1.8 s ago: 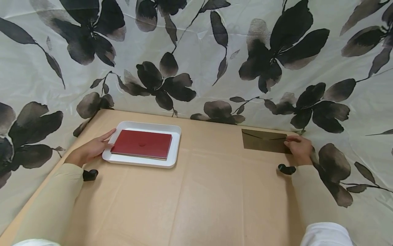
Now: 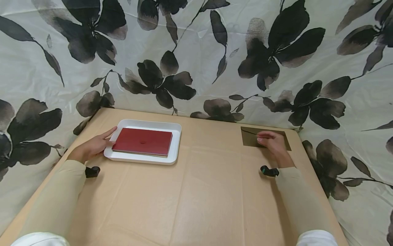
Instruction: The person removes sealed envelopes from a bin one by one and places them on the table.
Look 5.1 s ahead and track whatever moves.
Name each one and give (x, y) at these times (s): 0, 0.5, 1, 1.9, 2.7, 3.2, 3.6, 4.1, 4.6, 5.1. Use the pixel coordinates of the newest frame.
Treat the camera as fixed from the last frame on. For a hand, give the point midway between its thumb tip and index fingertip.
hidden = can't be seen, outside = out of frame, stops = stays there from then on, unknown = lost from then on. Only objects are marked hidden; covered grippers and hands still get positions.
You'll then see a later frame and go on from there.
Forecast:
right hand: (257, 137) (250, 137) (243, 136) (229, 137) (214, 139) (204, 140) (196, 141) (186, 143) (176, 144) (167, 145)

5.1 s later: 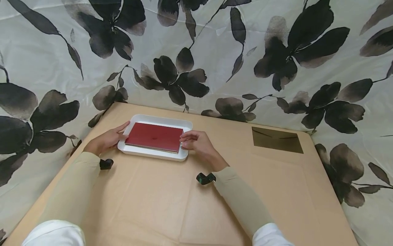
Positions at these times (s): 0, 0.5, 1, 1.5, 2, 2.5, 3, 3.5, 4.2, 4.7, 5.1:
red envelope: (155, 137) (155, 137) (155, 137) (154, 137) (153, 137) (154, 137) (153, 135) (153, 133) (157, 130) (161, 130) (166, 128)
right hand: (180, 142) (176, 139) (175, 129) (174, 128) (173, 127) (174, 130) (171, 131) (170, 131) (176, 130) (182, 129) (187, 128)

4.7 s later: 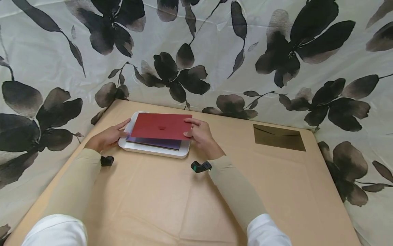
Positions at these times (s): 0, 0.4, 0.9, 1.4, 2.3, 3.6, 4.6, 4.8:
red envelope: (161, 127) (167, 125) (173, 125) (178, 125) (186, 124) (203, 123) (214, 124) (216, 124)
right hand: (182, 126) (187, 126) (193, 125) (198, 125) (207, 124) (223, 124) (233, 124) (235, 124)

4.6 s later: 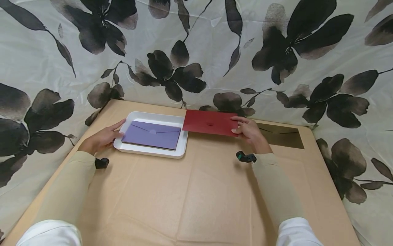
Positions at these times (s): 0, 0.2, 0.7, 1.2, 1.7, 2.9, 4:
red envelope: (211, 123) (212, 123) (216, 123) (220, 123) (223, 124) (229, 125) (228, 126)
right hand: (230, 123) (232, 123) (235, 123) (239, 123) (242, 124) (247, 125) (247, 126)

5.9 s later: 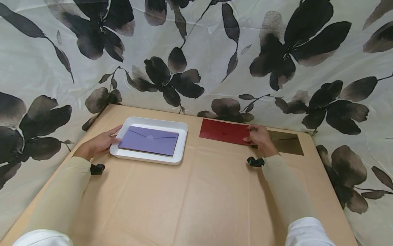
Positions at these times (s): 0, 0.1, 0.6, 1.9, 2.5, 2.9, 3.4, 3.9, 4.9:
right hand: (245, 133) (245, 133) (244, 133) (242, 137) (238, 136) (232, 135) (223, 136) (215, 135) (196, 136)

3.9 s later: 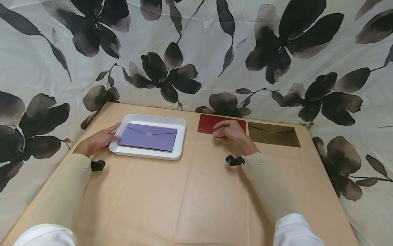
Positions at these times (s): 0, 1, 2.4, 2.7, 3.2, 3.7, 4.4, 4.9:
purple envelope: (148, 137) (148, 137) (148, 137) (148, 137) (148, 136) (146, 130) (147, 128) (153, 127)
right hand: (213, 130) (194, 132) (171, 128) (169, 123) (169, 118) (164, 118) (163, 125) (173, 125)

